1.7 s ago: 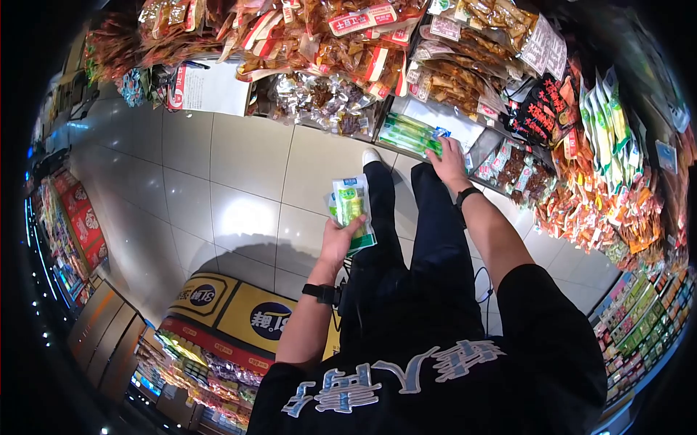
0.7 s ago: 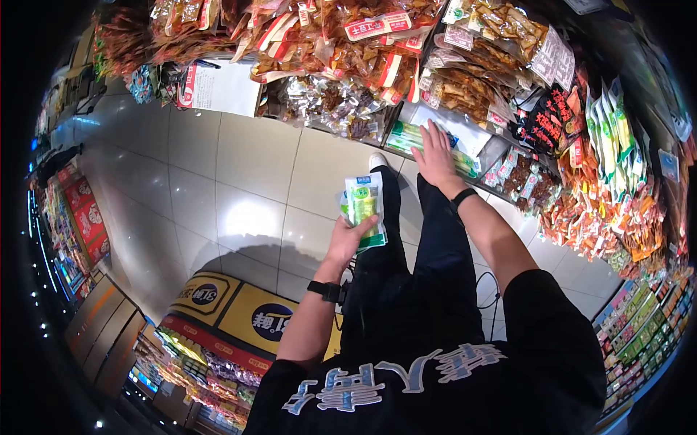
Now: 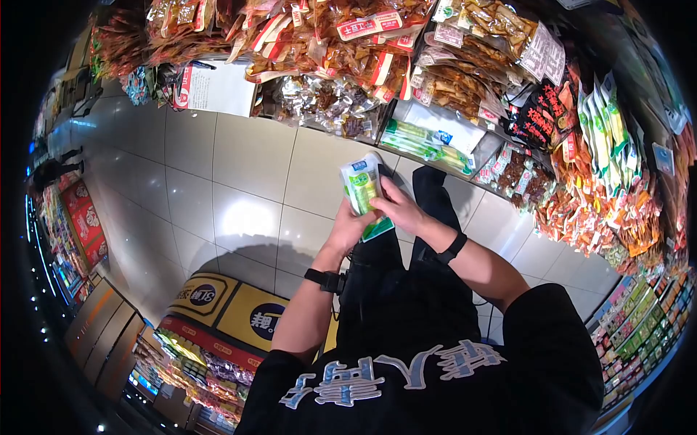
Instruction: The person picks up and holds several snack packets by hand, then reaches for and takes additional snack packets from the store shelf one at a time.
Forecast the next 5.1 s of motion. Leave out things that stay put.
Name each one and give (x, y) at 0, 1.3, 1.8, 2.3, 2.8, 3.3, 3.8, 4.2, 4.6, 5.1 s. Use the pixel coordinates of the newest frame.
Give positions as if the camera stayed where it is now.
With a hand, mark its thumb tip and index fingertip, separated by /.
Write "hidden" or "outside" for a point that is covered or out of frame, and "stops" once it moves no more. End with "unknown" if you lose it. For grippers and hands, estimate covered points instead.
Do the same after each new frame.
small stack of green snack packets: (366, 196) (446, 142) (437, 139) hidden hidden hidden hidden hidden hidden hidden
bunch of green and white snack packets: (604, 125) (604, 125) (604, 125) (604, 125) (604, 125) (604, 125) (602, 119) (614, 114) (626, 152) (636, 281)
left hand: (379, 212)/(371, 190) (380, 225)/(386, 208) (377, 225)/(381, 211) (367, 224)/(373, 210) (368, 228)/(373, 212) (400, 246)/(408, 217) (481, 264)/(479, 235) (515, 278)/(512, 250) (532, 278)/(528, 251) (619, 344)/(625, 267)
right hand: (370, 200)/(371, 174) (449, 148)/(455, 128) (441, 147)/(448, 124) (418, 139)/(424, 121) (414, 163)/(419, 139) (606, 165)/(640, 147) (600, 142)/(626, 115) (609, 142)/(635, 121) (619, 185)/(656, 173) (659, 341)/(672, 310)

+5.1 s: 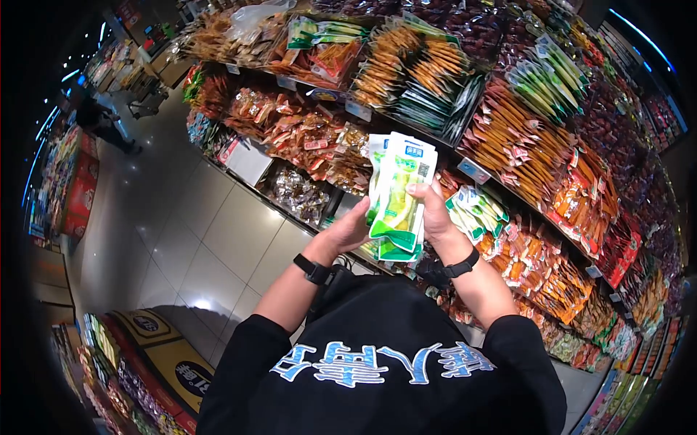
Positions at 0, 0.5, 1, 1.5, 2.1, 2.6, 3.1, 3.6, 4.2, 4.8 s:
bunch of green and white snack packets: (399, 196) (336, 209) (262, 199) (235, 216) (269, 222) (260, 253) (264, 261) stops
green and white snack packet: hidden hidden hidden hidden (290, 229) (341, 222) (345, 218) (346, 219) (345, 219) (337, 213)
left hand: (367, 196)/(393, 196) (343, 226)/(347, 204) (255, 212)/(259, 199) (219, 222)/(227, 211) (259, 226)/(267, 223) (258, 254)/(268, 256) (262, 260)/(272, 262) stops
right hand: (408, 188)/(396, 167) (349, 212)/(366, 178) (254, 222)/(270, 193) (227, 225)/(241, 211) (282, 235)/(290, 222) (345, 226)/(346, 211) (347, 227)/(351, 224) (343, 228)/(344, 225) (349, 222)/(350, 220) (338, 216)/(341, 209)

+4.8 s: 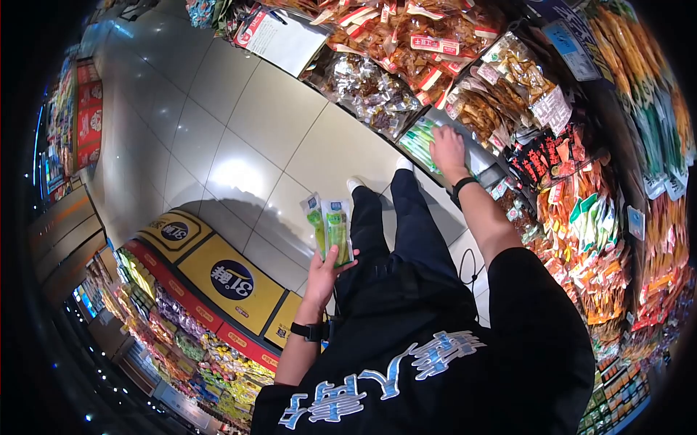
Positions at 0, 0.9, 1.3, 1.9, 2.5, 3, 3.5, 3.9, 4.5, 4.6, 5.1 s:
bunch of green and white snack packets: (330, 228) (356, 200) (430, 166) (456, 159) hidden hidden hidden hidden hidden hidden hidden
bunch of green and white snack packets: (595, 222) (595, 222) (595, 222) (595, 222) (595, 222) (595, 222) (599, 221) (597, 208) (607, 251) (609, 260) (601, 282)
left hand: (334, 245)/(344, 238) (370, 229)/(363, 220) (388, 245)/(375, 216) (359, 248)/(352, 233) (352, 225)/(350, 206) (378, 205)/(383, 180) (440, 243)/(437, 217) (491, 284)/(488, 256) (527, 296)/(527, 268) (535, 298)/(536, 270) (595, 337)/(603, 303)
right hand: (432, 143)/(437, 132) (364, 215)/(382, 189) (422, 180)/(427, 177) (458, 161)/(465, 143) (453, 182)/(459, 164) (589, 257)/(605, 254) (601, 246)/(621, 236) (602, 236)/(617, 231) (606, 281)/(629, 281) (606, 291)/(629, 289) (603, 357)/(605, 330)

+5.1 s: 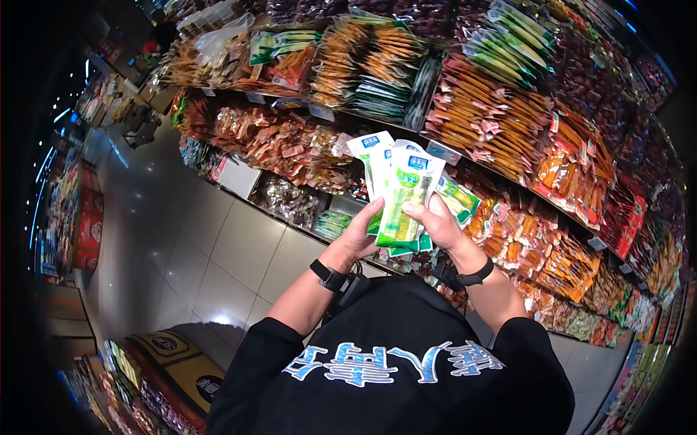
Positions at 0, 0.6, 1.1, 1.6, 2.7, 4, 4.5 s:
bunch of green and white snack packets: (400, 191) (316, 201) (281, 223) (264, 246) (270, 249) stops
green and white snack packet: hidden hidden (290, 228) (329, 220) hidden hidden hidden
left hand: (378, 201)/(403, 196) (319, 211)/(309, 195) (275, 233)/(270, 210) (258, 251)/(258, 239) (265, 247)/(262, 235) (263, 252)/(267, 250) (266, 248)/(270, 245)
right hand: (406, 207)/(393, 196) (319, 211)/(326, 193) (285, 226)/(290, 216) (333, 221)/(340, 215) (259, 238)/(267, 236) (359, 226)/(360, 210) (316, 219)/(324, 212)

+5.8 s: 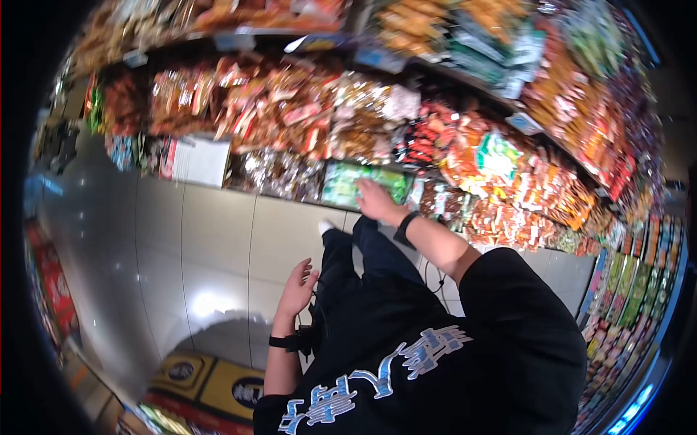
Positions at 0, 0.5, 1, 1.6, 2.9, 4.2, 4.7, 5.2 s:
bunch of green and white snack packets: (497, 157) (497, 157) (496, 154) (497, 155) (499, 155) (408, 282) (299, 328) (299, 306)
green and white snack packet: hidden hidden hidden hidden hidden hidden (307, 340) (358, 245)
left hand: (317, 271)/(309, 260) (351, 242)/(340, 225) (422, 244)/(407, 229) (435, 248)/(418, 234) (429, 242)/(409, 229) (395, 308)/(412, 275) (297, 344)/(287, 324) (305, 320)/(295, 305)
right hand: (358, 199)/(356, 182) (508, 175)/(520, 158) (500, 176)/(513, 144) (499, 176)/(512, 145) (499, 177)/(508, 140) (420, 305)/(406, 273) (308, 342)/(298, 334) (357, 247)/(355, 235)

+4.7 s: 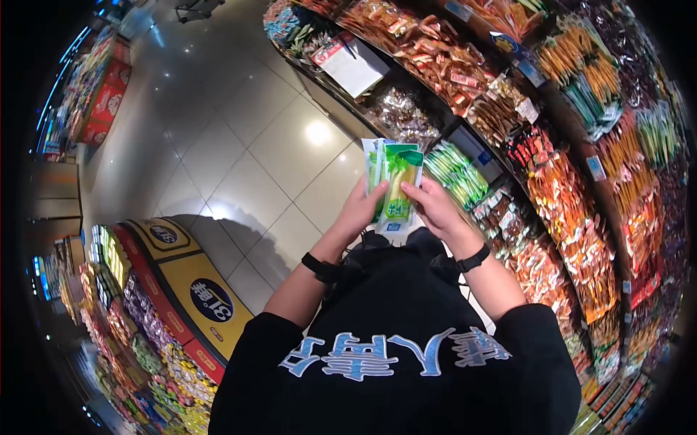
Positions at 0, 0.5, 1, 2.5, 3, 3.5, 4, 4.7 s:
bunch of green and white snack packets: (390, 185) (380, 191) (390, 198) (468, 152) (471, 167) (475, 170) (476, 171) (471, 163)
green and white snack packet: (401, 187) (446, 190) (477, 170) hidden hidden hidden hidden hidden
left hand: (389, 185)/(387, 172) (382, 200)/(379, 187) (393, 204)/(389, 199) (414, 207)/(408, 208) (415, 211)/(409, 211) (412, 211)/(406, 210) (406, 213)/(401, 213) (403, 214)/(398, 215)
right hand: (404, 185)/(395, 180) (445, 189)/(448, 182) (480, 184)/(484, 180) (468, 151)/(471, 144) (470, 171)/(480, 159) (479, 173)/(485, 164) (480, 176)/(482, 169) (468, 165)/(478, 153)

